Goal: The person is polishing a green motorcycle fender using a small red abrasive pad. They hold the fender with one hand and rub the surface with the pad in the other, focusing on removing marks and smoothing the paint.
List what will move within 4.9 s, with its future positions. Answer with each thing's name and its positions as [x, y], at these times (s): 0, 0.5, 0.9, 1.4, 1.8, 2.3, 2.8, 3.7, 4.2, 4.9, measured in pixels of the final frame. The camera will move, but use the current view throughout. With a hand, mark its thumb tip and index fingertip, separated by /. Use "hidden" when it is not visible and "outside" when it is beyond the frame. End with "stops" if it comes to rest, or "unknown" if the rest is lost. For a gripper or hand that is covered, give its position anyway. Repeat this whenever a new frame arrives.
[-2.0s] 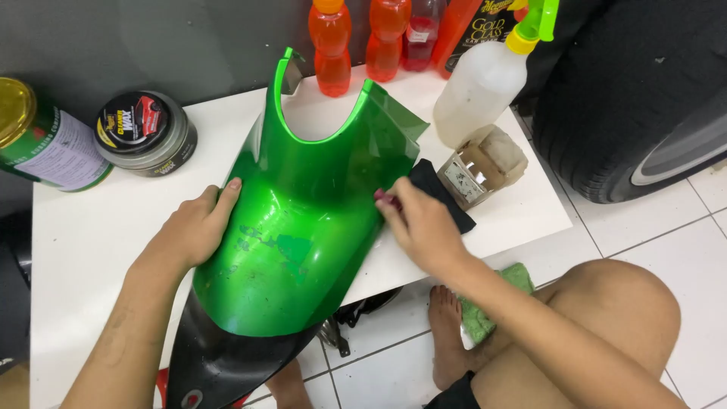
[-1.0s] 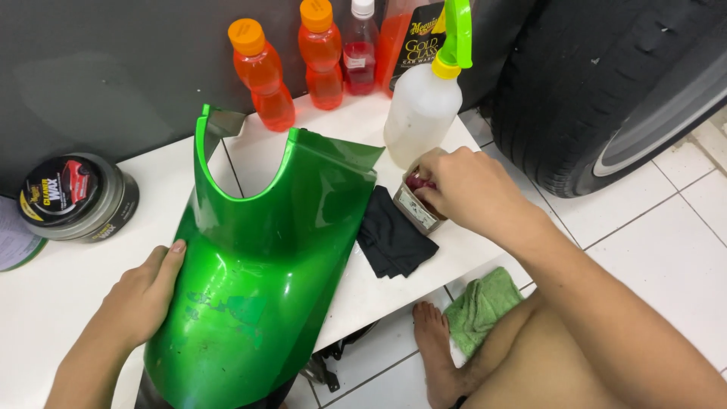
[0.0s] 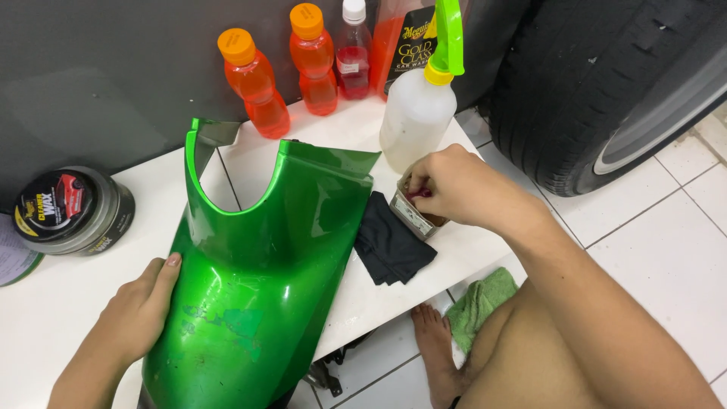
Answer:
green motorcycle fender: [250, 290] [251, 288] [252, 287] [251, 284] [250, 284] [258, 279] [259, 274] [256, 274] [256, 271] [257, 268]
small red abrasive pad: [420, 192] [416, 194] [419, 182] [425, 185] [422, 182] [354, 209] [334, 214] [323, 241] [341, 244] [345, 252]
left hand: [175, 257]/[176, 294] [174, 255]/[182, 281] [175, 255]/[179, 288] [175, 256]/[182, 288] [173, 255]/[181, 285] [175, 247]/[174, 254] [174, 243]/[176, 247] stops
right hand: [423, 202]/[419, 205] [423, 198]/[422, 202] [423, 192]/[425, 173] [423, 197]/[435, 170] [419, 191]/[428, 174] [348, 221]/[345, 203] [325, 221]/[329, 210] [316, 247]/[315, 234] [335, 249]/[336, 231] [341, 257]/[342, 240]

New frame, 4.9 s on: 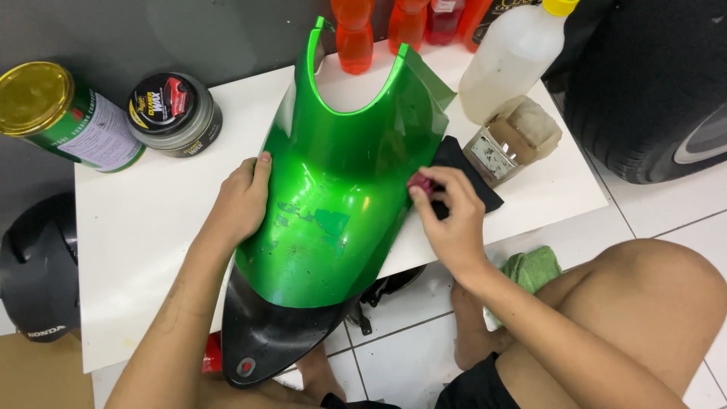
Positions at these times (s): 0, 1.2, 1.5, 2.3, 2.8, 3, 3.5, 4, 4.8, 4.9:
small red abrasive pad: [421, 183] [390, 208] [368, 226] [339, 232] [325, 219] [324, 213] [322, 213] [320, 215] [323, 235] [307, 268]
right hand: [417, 188]/[421, 171] [383, 212]/[382, 196] [359, 233]/[353, 216] [332, 234]/[326, 225] [322, 223]/[312, 212] [317, 219]/[313, 205] [314, 220]/[311, 208] [315, 218]/[310, 209] [317, 240]/[314, 229] [298, 275]/[295, 264]

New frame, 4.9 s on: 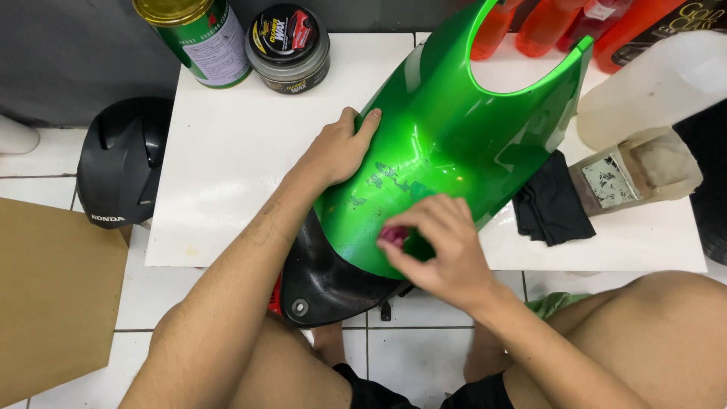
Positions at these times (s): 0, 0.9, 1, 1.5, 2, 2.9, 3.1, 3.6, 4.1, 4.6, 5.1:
green motorcycle fender: [421, 162] [423, 164] [421, 164] [420, 158] [407, 154] [411, 151] stops
small red abrasive pad: [393, 236] [408, 236] [407, 239] [408, 234] [397, 222] [428, 199] [446, 184] [402, 195] [356, 197] [336, 211] [348, 239]
left hand: [377, 111]/[360, 130] [376, 102]/[362, 123] [379, 99]/[363, 119] [384, 80]/[359, 94] [367, 81]/[355, 97] [319, 256]/[319, 133] [311, 255]/[314, 128] [287, 232]/[276, 146] [291, 233]/[273, 182] [290, 232]/[275, 181] [293, 230]/[276, 189]
right hand: [380, 240]/[384, 228] [398, 238]/[400, 227] [398, 240]/[398, 229] [399, 233]/[401, 225] [385, 226]/[393, 214] [416, 199]/[429, 190] [435, 183]/[449, 176] [394, 196]/[404, 187] [348, 199]/[352, 187] [325, 212]/[332, 204] [341, 239]/[345, 231]

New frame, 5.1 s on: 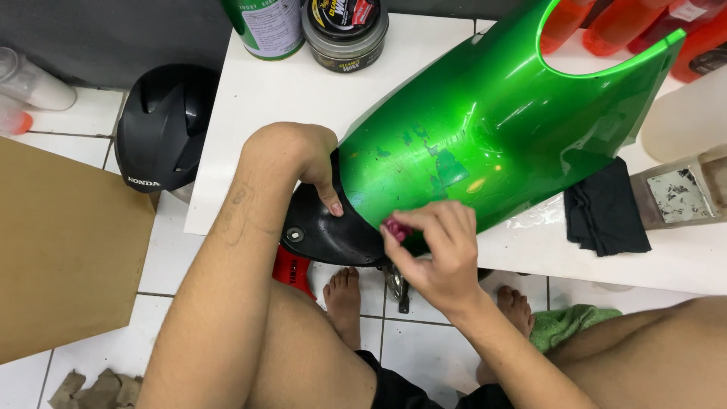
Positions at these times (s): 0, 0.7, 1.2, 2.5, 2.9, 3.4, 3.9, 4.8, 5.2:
green motorcycle fender: [467, 141] [465, 142] [461, 143] [465, 152] [458, 152] [460, 152] [461, 153] [462, 157] [465, 157]
small red abrasive pad: [396, 228] [424, 229] [470, 216] [557, 175] [562, 161] [595, 146] [605, 123] [620, 93] [512, 126]
left hand: [338, 213]/[321, 169] [335, 217]/[322, 166] [337, 216]/[327, 160] [431, 201]/[395, 78] [428, 202]/[392, 80] [431, 200]/[392, 80] [431, 201]/[392, 82] [435, 207]/[392, 89] [440, 207]/[395, 88]
right hand: [388, 227]/[395, 219] [413, 225]/[422, 218] [461, 213]/[477, 207] [548, 180]/[570, 171] [551, 167]/[576, 160] [584, 148]/[608, 143] [593, 122]/[621, 117] [604, 94]/[633, 83] [511, 127]/[521, 110]

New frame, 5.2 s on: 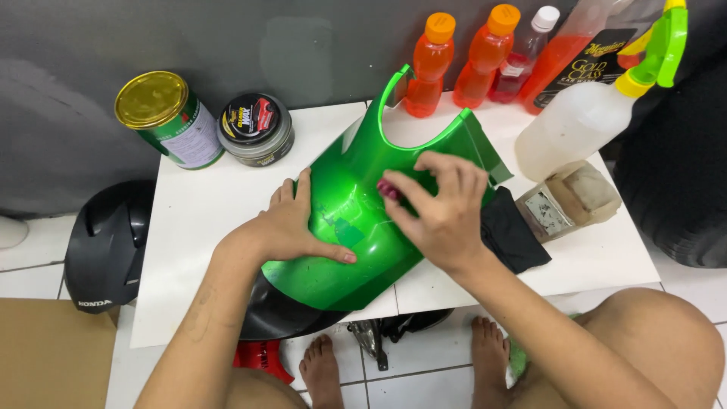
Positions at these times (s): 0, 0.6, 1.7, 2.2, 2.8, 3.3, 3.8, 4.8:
small red abrasive pad: [389, 189] [398, 185] [419, 184] [440, 163] [448, 214] [464, 209] [466, 215] [440, 238]
right hand: [390, 188]/[389, 176] [397, 186]/[394, 171] [415, 187]/[421, 174] [429, 168]/[437, 152] [438, 213]/[454, 207] [456, 209]/[468, 207] [462, 214]/[477, 213] [430, 241]/[448, 236]

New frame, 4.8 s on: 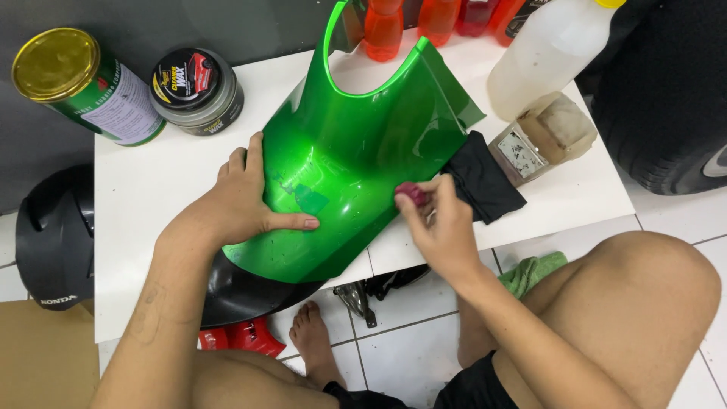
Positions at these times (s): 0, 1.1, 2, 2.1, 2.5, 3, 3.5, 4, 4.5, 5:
small red abrasive pad: [410, 194] [383, 182] [357, 203] [353, 202] [350, 185] [341, 180] [338, 175] [334, 180] [304, 223] [291, 244]
left hand: [321, 231]/[255, 136] [323, 231]/[254, 137] [322, 227]/[255, 135] [321, 225]/[256, 135] [315, 196]/[258, 138] [298, 167]/[261, 137] [291, 162]/[259, 136] stops
right hand: [399, 198]/[419, 191] [375, 187]/[386, 180] [347, 210]/[355, 195] [346, 209]/[352, 195] [340, 191]/[347, 178] [332, 185]/[339, 181] [332, 181]/[340, 175] [326, 185]/[332, 179] [297, 228]/[301, 219] [289, 248]/[288, 241]

